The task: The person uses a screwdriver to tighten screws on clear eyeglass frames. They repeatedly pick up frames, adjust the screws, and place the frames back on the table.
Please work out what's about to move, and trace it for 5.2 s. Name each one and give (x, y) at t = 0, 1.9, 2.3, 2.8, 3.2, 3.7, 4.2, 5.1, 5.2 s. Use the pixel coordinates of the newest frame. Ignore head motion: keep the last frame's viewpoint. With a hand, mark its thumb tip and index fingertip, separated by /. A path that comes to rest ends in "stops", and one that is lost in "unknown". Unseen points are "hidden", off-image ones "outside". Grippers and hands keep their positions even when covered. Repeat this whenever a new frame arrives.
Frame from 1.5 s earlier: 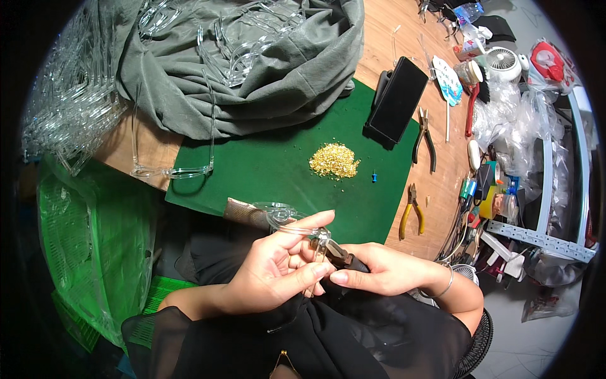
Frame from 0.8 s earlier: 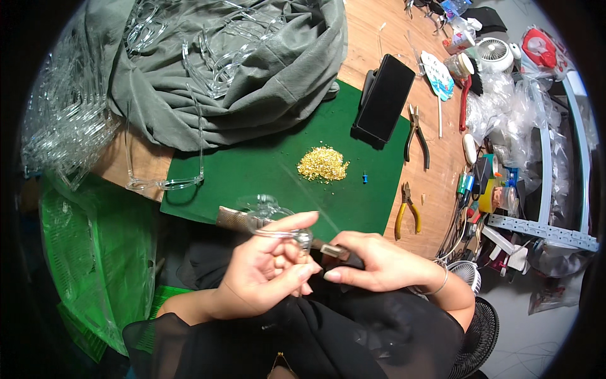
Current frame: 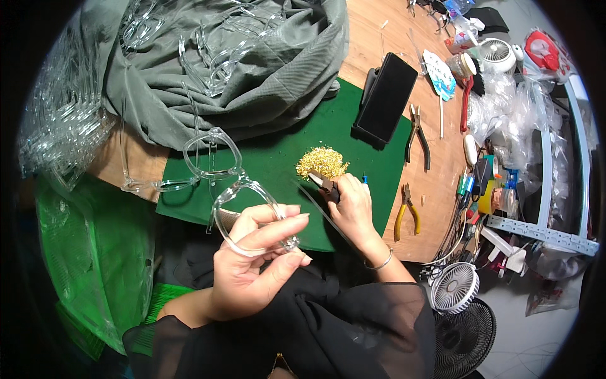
clear eyeglass frame: (241, 182) (298, 184) (298, 189) (295, 190) (299, 190) (296, 192) (304, 194) (302, 190) (302, 189)
dark-handled flat-jaw pliers: (329, 188) (369, 274) (367, 278) (369, 287) (369, 284) (351, 256) (338, 258) (333, 260) (334, 261)
left hand: (302, 263)/(304, 221) (313, 268)/(267, 186) (316, 269)/(264, 191) (313, 272)/(259, 200) (313, 270)/(263, 196) (315, 274)/(257, 195) (328, 288)/(270, 204) (328, 277)/(273, 190) (326, 276)/(272, 189)
right hand: (326, 191)/(334, 186) (310, 273)/(321, 258) (311, 275)/(323, 260) (314, 267)/(320, 265) (311, 269)/(321, 263) (350, 253)/(342, 239) (346, 257)/(331, 234) (332, 277)/(324, 254) (328, 282)/(324, 261)

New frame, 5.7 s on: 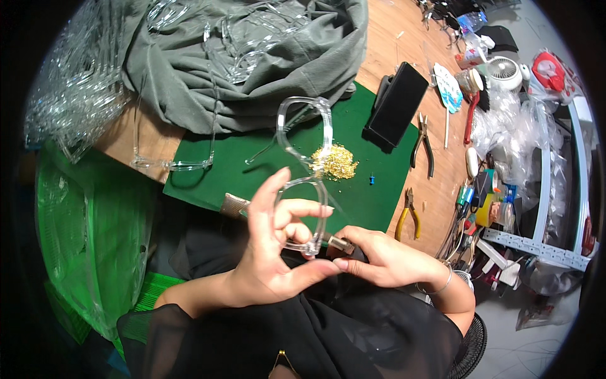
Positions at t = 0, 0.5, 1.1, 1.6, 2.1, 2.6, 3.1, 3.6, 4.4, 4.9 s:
clear eyeglass frame: (312, 175) (288, 164) (318, 173) (316, 177) (330, 180) (327, 177) (329, 183) (329, 180) (310, 171) (312, 176)
dark-handled flat-jaw pliers: (345, 246) (351, 193) (378, 249) (382, 261) (390, 260) (371, 250) (347, 261) stops
left hand: (330, 263)/(276, 166) (306, 252)/(254, 165) (330, 254)/(294, 173) (327, 260)/(296, 178) (333, 264)/(309, 185) (330, 268)/(301, 177) (331, 272)/(306, 179) (330, 264)/(307, 171) (317, 252)/(286, 160) (320, 256)/(293, 163)
right hand: (337, 265)/(337, 247) (346, 201)/(349, 190) (335, 241)/(342, 236) (333, 258)/(336, 247) (333, 263)/(340, 251) (348, 253)/(351, 236) (338, 275)/(346, 260) (329, 276)/(338, 268) (335, 281)/(332, 266) (336, 281)/(334, 267)

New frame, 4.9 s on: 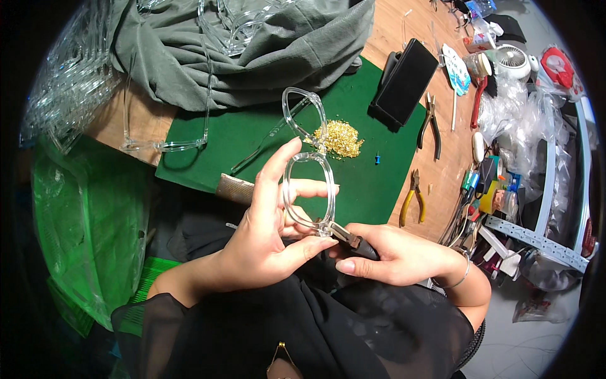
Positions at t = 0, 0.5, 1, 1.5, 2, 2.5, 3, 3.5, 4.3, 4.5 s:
clear eyeglass frame: (314, 153) (318, 145) (300, 118) (284, 123) (292, 134) (275, 170) (309, 218) (314, 241) (321, 248) (317, 252)
dark-handled flat-jaw pliers: (356, 244) (346, 234) (338, 196) (339, 204) (342, 192) (353, 160) (376, 165) (393, 225) (397, 244) (401, 248)
left hand: (323, 242)/(292, 139) (325, 234)/(291, 135) (325, 219)/(272, 109) (293, 214)/(247, 115) (305, 227)/(251, 124) (301, 227)/(265, 152) (322, 228)/(324, 187) (328, 258)/(335, 211) (329, 271)/(340, 225) (329, 272)/(340, 224)
right hand: (340, 269)/(337, 253) (333, 257)/(346, 238) (334, 203)/(330, 190) (340, 210)/(338, 196) (340, 206)/(342, 186) (349, 168)/(354, 160) (353, 176)/(358, 170) (336, 211)/(351, 203) (345, 226)/(356, 218) (345, 236)/(354, 222)

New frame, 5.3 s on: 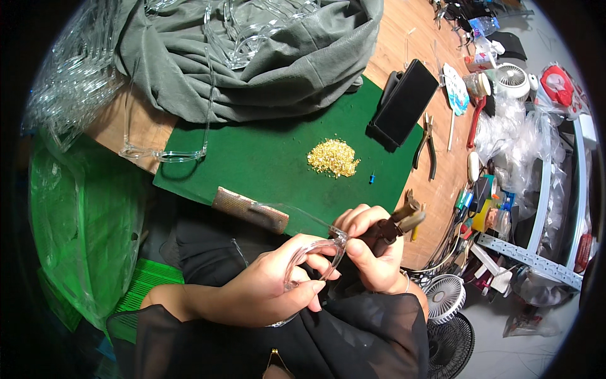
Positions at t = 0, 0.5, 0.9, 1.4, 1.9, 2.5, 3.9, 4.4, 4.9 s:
clear eyeglass frame: (308, 270) (306, 271) (297, 269) (295, 269) (294, 266) (274, 258) (303, 273) (305, 276) (296, 278)
dark-handled flat-jaw pliers: (394, 226) (388, 220) (374, 228) (347, 260) (349, 257) (328, 209) (386, 263) (390, 265) (352, 267)
left hand: (318, 290)/(332, 246) (322, 291)/(332, 248) (313, 290)/(325, 252) (312, 288)/(321, 256) (312, 281)/(322, 254) (295, 274)/(299, 226) (318, 292)/(330, 246) (319, 296)/(332, 252) (313, 297)/(327, 266)
right hand: (343, 246)/(352, 232) (342, 246)/(347, 231) (346, 250)/(342, 238) (336, 277)/(339, 268) (337, 275)/(336, 270) (339, 218)/(339, 185) (336, 252)/(342, 243) (335, 259)/(342, 246) (338, 285)/(335, 282)

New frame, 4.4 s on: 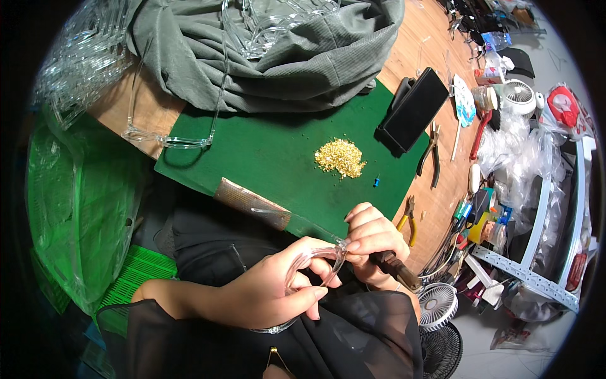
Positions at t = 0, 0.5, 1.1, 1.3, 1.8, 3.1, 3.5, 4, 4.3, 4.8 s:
clear eyeglass frame: (309, 275) (299, 276) (303, 272) (305, 274) (302, 273) (278, 281) (286, 298) (280, 332) (298, 327) (294, 310)
dark-handled flat-jaw pliers: (396, 268) (355, 269) (351, 266) (349, 270) (349, 265) (364, 217) (367, 220) (367, 237) (366, 227) (361, 226)
left hand: (321, 295)/(336, 252) (315, 296)/(331, 265) (319, 290)/(326, 266) (320, 289)/(324, 268) (316, 289)/(325, 264) (298, 288)/(336, 227) (295, 289)/(343, 232) (292, 342)/(333, 287) (303, 334)/(301, 314) (295, 311)/(297, 293)
right hand: (340, 259)/(349, 246) (340, 286)/(336, 282) (333, 282)/(339, 282) (328, 280)/(338, 284) (336, 283)/(327, 277) (347, 224)/(350, 216) (347, 220)/(349, 217) (347, 222)/(350, 222) (351, 217)/(350, 217) (349, 215)/(349, 215)

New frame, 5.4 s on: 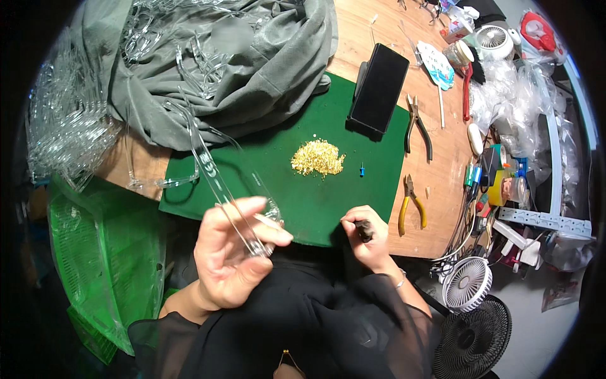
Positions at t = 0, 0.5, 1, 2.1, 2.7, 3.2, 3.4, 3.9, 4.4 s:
clear eyeglass frame: (248, 213) (254, 202) (270, 210) (271, 225) (269, 226) (272, 227) (274, 227) (279, 227) (262, 218)
dark-handled flat-jaw pliers: (364, 230) (326, 185) (363, 182) (359, 266) (335, 246) (324, 248) (324, 248) (331, 252) (331, 231)
left hand: (267, 269)/(251, 193) (290, 257)/(273, 209) (306, 245)/(299, 195) (304, 264)/(304, 211) (295, 262)/(301, 211) (292, 254)/(302, 210) (290, 253)/(302, 209) (295, 258)/(307, 212) (283, 256)/(289, 209)
right hand: (345, 223)/(348, 219) (328, 192)/(329, 182) (338, 194)/(340, 191) (304, 256)/(306, 238) (317, 264)/(318, 253) (312, 266)/(324, 254) (312, 267)/(325, 254) (318, 269)/(334, 259) (318, 247)/(325, 233)

